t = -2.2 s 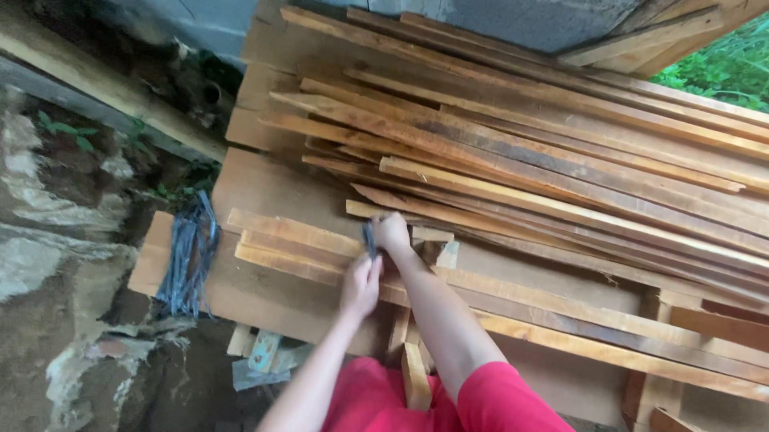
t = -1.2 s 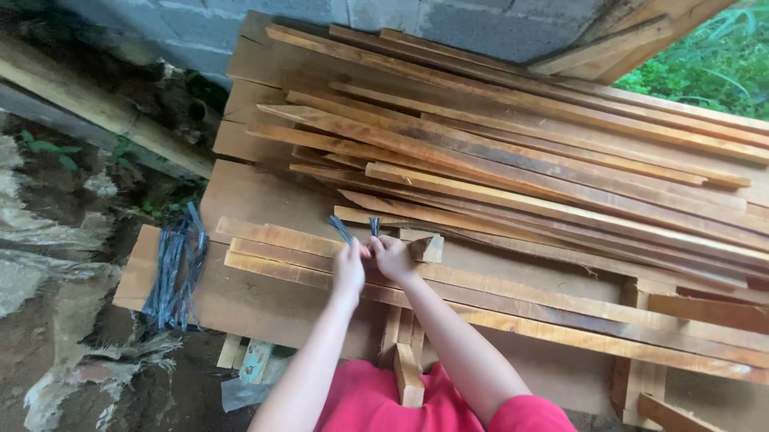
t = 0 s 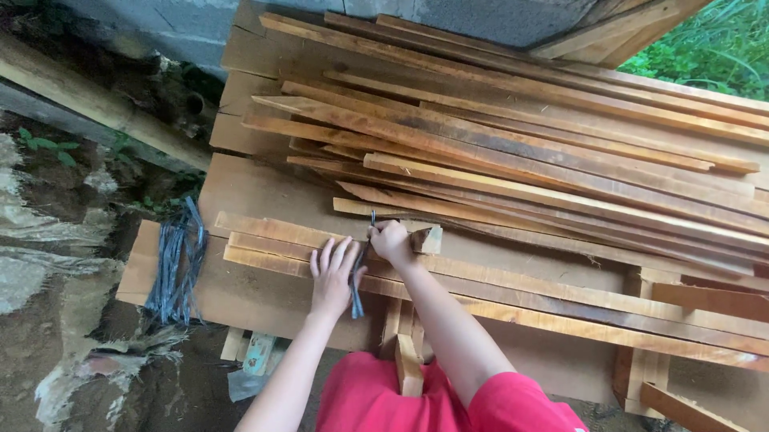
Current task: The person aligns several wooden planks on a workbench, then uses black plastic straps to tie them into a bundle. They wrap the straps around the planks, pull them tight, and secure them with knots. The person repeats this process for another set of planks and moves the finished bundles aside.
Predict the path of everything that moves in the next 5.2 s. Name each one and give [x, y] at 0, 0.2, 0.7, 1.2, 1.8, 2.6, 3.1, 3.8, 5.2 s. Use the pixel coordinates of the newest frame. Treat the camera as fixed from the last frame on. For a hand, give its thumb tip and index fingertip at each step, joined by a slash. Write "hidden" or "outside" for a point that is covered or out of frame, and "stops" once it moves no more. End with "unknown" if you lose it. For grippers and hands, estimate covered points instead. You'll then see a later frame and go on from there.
black plastic strap: [359, 264] [357, 260] [367, 231] [361, 233] [363, 227] [366, 236] [367, 231] [365, 238] [367, 240]
left hand: [367, 266]/[359, 244] [361, 251]/[364, 248] [367, 240]/[369, 249] [363, 235]/[363, 241] [367, 214]/[363, 221] [355, 238]/[353, 236] [365, 233]/[361, 234] [367, 232]/[361, 233] [377, 230]/[373, 233]
right hand: [371, 232]/[370, 233] [371, 230]/[371, 230] [369, 229]/[367, 232] [368, 221]/[364, 230] [362, 231]/[361, 235] [370, 227]/[367, 234] [368, 232]/[372, 228] [361, 250]/[370, 243] [368, 250]/[378, 252]

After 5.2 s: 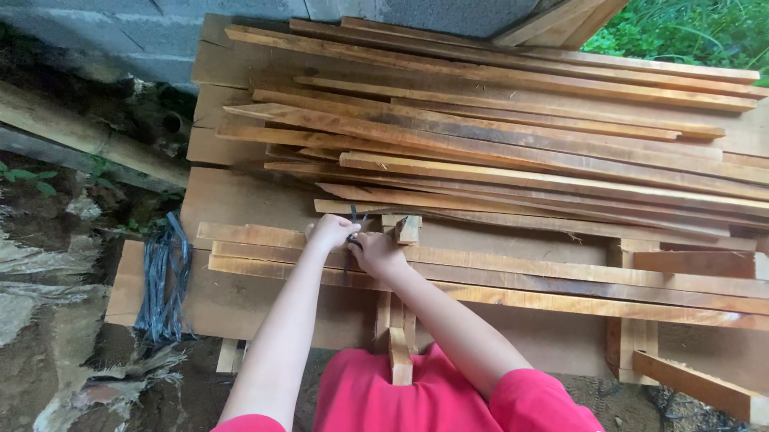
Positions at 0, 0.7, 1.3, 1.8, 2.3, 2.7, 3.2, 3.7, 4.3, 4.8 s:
left hand: [359, 227]/[356, 230] [355, 225]/[349, 221] [393, 300]/[377, 246] [394, 299]/[379, 245] [374, 302]/[351, 260] [249, 293]/[244, 275] [163, 306]/[165, 296] [163, 311]/[158, 279] [143, 300]/[150, 276] [150, 290]/[146, 289]
right hand: [351, 247]/[361, 248] [359, 263]/[367, 257] [431, 307]/[445, 249] [432, 306]/[446, 248] [388, 291]/[393, 286] [254, 277]/[259, 266] [181, 298]/[187, 289] [184, 271]/[193, 270] [200, 284]/[205, 282] [184, 281]/[189, 280]

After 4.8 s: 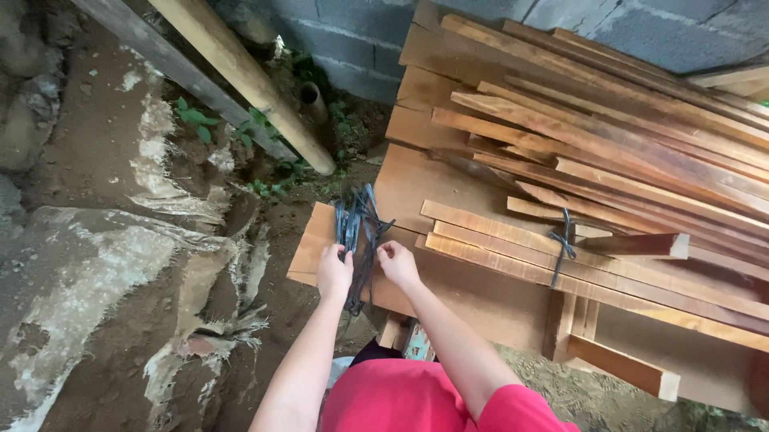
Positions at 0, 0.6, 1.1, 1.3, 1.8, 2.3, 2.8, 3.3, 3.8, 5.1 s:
black plastic strap: [375, 248] [384, 249] [504, 255] [596, 274] [761, 310] [760, 321] outside outside outside hidden
bundle of wooden planks: [658, 288] [658, 288] [658, 288] [658, 288] [658, 288] [662, 294] [674, 301] [679, 305] [686, 306] [705, 314]
left hand: [351, 254]/[344, 252] [388, 265]/[386, 267] [459, 254]/[453, 255] [565, 250]/[559, 251] [707, 271]/[678, 277] [740, 333]/[717, 292] [754, 362]/[763, 304] [739, 352]/[756, 304] [709, 335]/[752, 303] outside/[732, 304]
right hand: [380, 252]/[379, 251] [376, 232]/[379, 233] [484, 267]/[490, 224] [586, 253]/[577, 233] [759, 321]/[744, 311] [756, 331]/[745, 323] outside outside outside [731, 354]/[718, 339]

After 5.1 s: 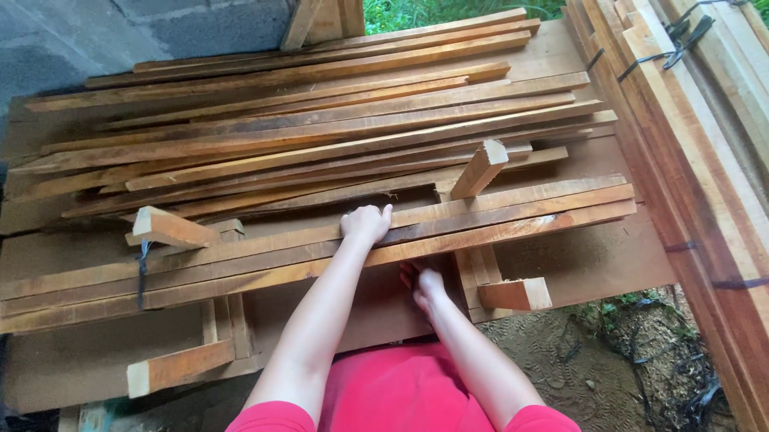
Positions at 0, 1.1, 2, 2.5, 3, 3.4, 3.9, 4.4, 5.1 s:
black plastic strap: hidden hidden [409, 193] [402, 202] [408, 225] [408, 216] [403, 213] [413, 212] [405, 217]
left hand: [387, 207]/[379, 223] [400, 207]/[397, 209] [409, 203]/[411, 198] [407, 201]/[409, 203] [402, 193]/[404, 211] [406, 195]/[404, 211] [413, 212]/[411, 206] [406, 215]/[410, 206] [402, 205]/[407, 215]
right hand: [418, 268]/[415, 259] [435, 242]/[415, 229] [428, 265]/[416, 258] [419, 271]/[414, 276] [420, 268]/[418, 280] [404, 232]/[415, 215] [410, 217]/[407, 223] [410, 212]/[406, 213] [418, 238]/[410, 239]

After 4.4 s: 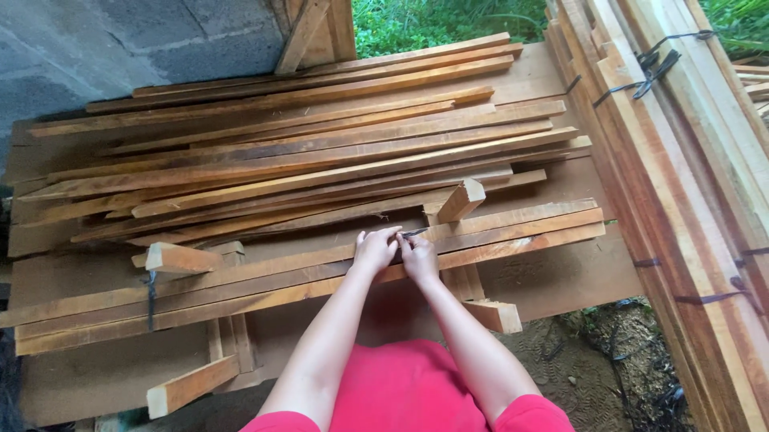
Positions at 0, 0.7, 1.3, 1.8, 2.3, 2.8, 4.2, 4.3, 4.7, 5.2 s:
black plastic strap: [404, 238] [396, 243] [397, 229] [393, 222] [399, 220] [397, 218] [404, 223] [404, 224] [394, 227] [397, 234]
left hand: [397, 239]/[401, 230] [394, 231]/[398, 239] [396, 230]/[398, 237] [396, 227]/[398, 238] [389, 218]/[386, 224] [402, 222]/[400, 225] [396, 235]/[397, 235] stops
right hand: [400, 239]/[398, 239] [408, 265]/[401, 265] [391, 201]/[388, 205] [399, 239]/[400, 239] [403, 232]/[402, 232] [397, 235]/[398, 238] [395, 240]/[399, 232] [398, 237]/[397, 224] [400, 234]/[398, 232] [398, 238]/[397, 247]

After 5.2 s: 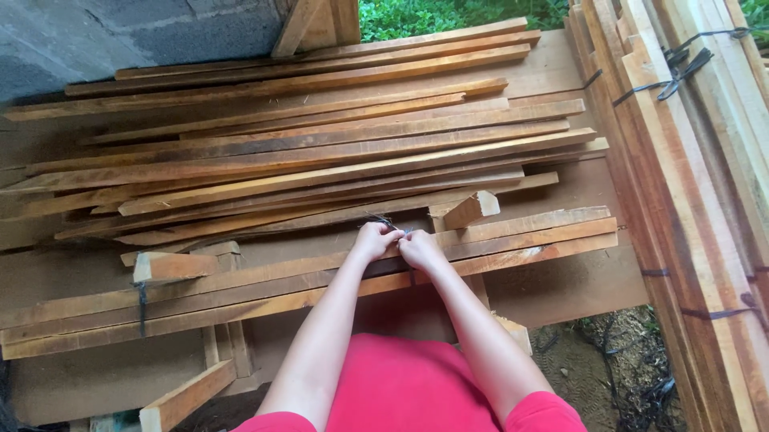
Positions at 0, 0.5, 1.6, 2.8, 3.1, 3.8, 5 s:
right hand: [401, 243]/[400, 252] [401, 246]/[403, 251] [407, 242]/[412, 249] [408, 252]/[405, 265] [405, 266]/[407, 277] [406, 258]/[404, 268] [403, 262]/[403, 275]

